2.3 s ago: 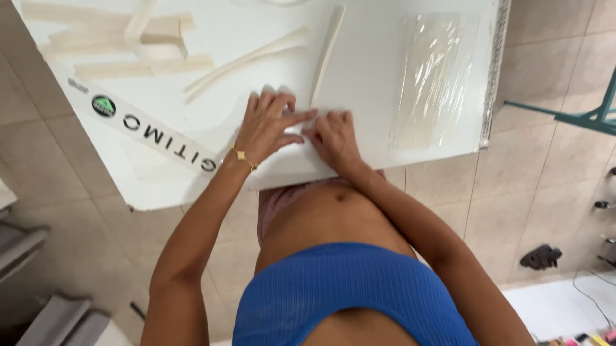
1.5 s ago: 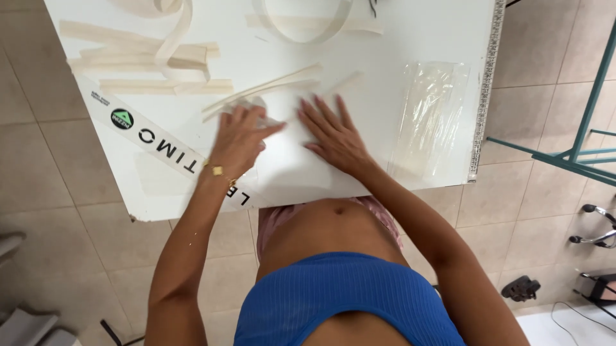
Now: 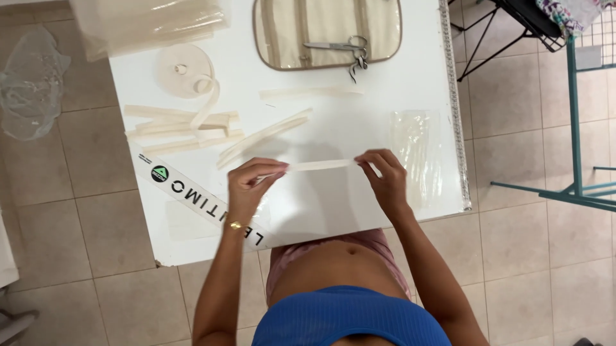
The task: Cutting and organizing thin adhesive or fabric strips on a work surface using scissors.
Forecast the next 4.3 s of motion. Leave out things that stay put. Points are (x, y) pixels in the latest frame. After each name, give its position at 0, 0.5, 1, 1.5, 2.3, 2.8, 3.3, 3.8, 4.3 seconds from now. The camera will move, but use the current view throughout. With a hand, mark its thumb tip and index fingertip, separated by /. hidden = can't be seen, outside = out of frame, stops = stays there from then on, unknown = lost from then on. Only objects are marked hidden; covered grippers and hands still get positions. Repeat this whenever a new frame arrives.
narrow cream fabric strip: (321, 165) (306, 159) (294, 164) (298, 164) (301, 169) (300, 168) (311, 165) (305, 173) (304, 174)
left hand: (287, 174)/(286, 168) (314, 180)/(321, 167) (330, 163)/(325, 159) (326, 154)/(320, 157) (326, 151)/(318, 154) (326, 154)/(322, 153) (322, 152)/(337, 150) (333, 158)/(339, 150) (332, 160)/(341, 145)
right hand: (360, 161)/(358, 160) (338, 161)/(334, 163) (340, 157)/(340, 157) (342, 154)/(346, 155) (341, 151)/(347, 153) (342, 147)/(348, 149) (342, 144)/(355, 139) (334, 160)/(344, 163) (336, 155)/(347, 162)

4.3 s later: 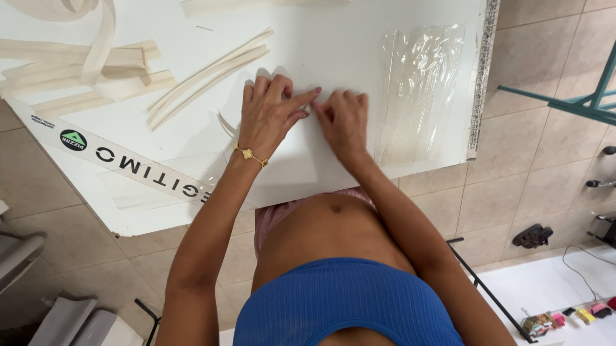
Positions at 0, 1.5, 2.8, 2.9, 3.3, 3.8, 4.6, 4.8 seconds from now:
left hand: (306, 110)/(317, 90) (287, 121)/(283, 126) (321, 164)/(300, 131) (322, 164)/(300, 131) (323, 160)/(302, 128) (322, 156)/(305, 129) (321, 157)/(304, 130) (309, 154)/(305, 136)
right hand: (312, 102)/(326, 113) (308, 126)/(294, 112) (303, 124)/(288, 113) (303, 125)/(287, 113) (304, 123)/(288, 112) (300, 102)/(307, 105) (325, 89)/(323, 79) (299, 132)/(288, 119)

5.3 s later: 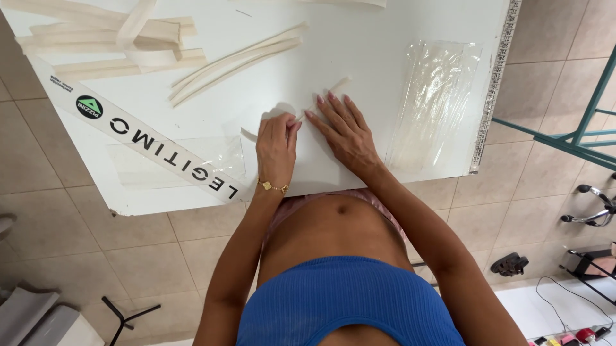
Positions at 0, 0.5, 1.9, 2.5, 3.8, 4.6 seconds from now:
left hand: (299, 123)/(294, 119) (297, 123)/(293, 117) (300, 123)/(311, 110) (300, 127)/(316, 101) (293, 137)/(294, 130) (291, 138)/(285, 133)
right hand: (320, 127)/(305, 112) (320, 126)/(302, 112) (324, 121)/(306, 116) (305, 122)/(315, 129) (308, 139)/(297, 122) (311, 139)/(291, 130)

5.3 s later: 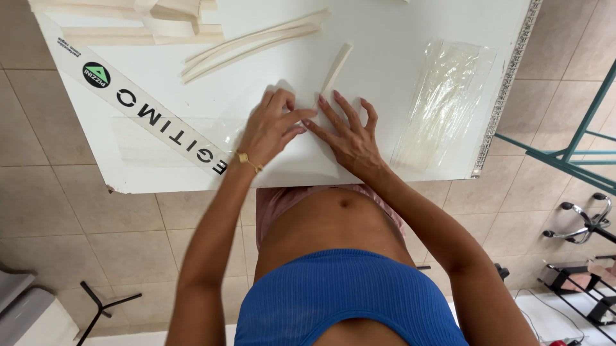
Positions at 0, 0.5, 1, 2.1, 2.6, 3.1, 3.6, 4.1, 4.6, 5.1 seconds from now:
narrow cream fabric strip: (314, 108) (317, 106) (315, 104) (312, 106) (311, 104) (312, 103) (313, 101) (315, 96) stops
left hand: (304, 128)/(313, 114) (304, 129)/(314, 114) (308, 131)/(322, 103) (300, 137)/(291, 125) (294, 132)/(290, 135) (291, 131)/(289, 139) (292, 135)/(289, 138) (297, 124)/(309, 109) (300, 131)/(306, 117) (300, 140)/(310, 113)
right hand: (323, 130)/(304, 121) (323, 125)/(326, 119) (311, 121)/(321, 126) (315, 135)/(299, 123) (315, 133)/(298, 121) (314, 132)/(297, 121) (317, 135)/(294, 127) (323, 138)/(292, 135) (319, 137)/(296, 140) (310, 117)/(319, 122)

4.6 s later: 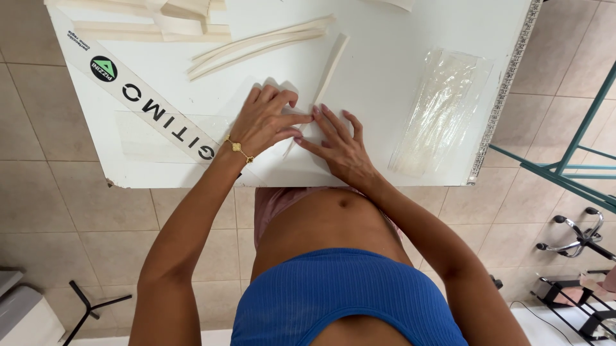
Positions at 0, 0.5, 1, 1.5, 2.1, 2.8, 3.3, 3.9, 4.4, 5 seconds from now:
narrow cream fabric strip: (319, 98) (316, 96) (319, 96) (317, 108) (320, 134) (370, 168) (389, 185) (389, 164) (390, 159) (379, 136)
left hand: (303, 132)/(309, 119) (303, 141)/(313, 115) (297, 139)/(314, 116) (296, 137)/(289, 136) (293, 136)/(292, 141) (328, 172)/(332, 176) (340, 191)/(332, 193) (346, 165)/(330, 171) (345, 159)/(334, 165) (332, 133)/(309, 125)
right hand: (321, 139)/(299, 141) (312, 119)/(321, 124) (315, 134)/(323, 133) (314, 128)/(314, 109) (312, 148)/(317, 128) (355, 170)/(360, 176) (367, 195)/(380, 202) (374, 164)/(374, 163) (379, 158)/(382, 157) (365, 133)/(367, 129)

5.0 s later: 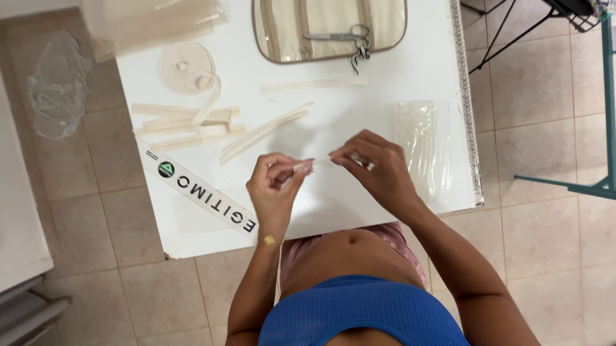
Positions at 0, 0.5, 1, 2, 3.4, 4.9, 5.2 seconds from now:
narrow cream fabric strip: (345, 160) (339, 189) (343, 186) stops
left hand: (311, 166)/(294, 163) (318, 160)/(310, 154) (322, 149)/(315, 143) (324, 148)/(319, 149) (313, 154)/(310, 152) (313, 153)/(316, 151) (311, 166)/(318, 155)
right hand: (334, 160)/(333, 156) (331, 181)/(333, 178) (327, 170)/(326, 163) (327, 171)/(325, 167) (329, 175)/(326, 169) stops

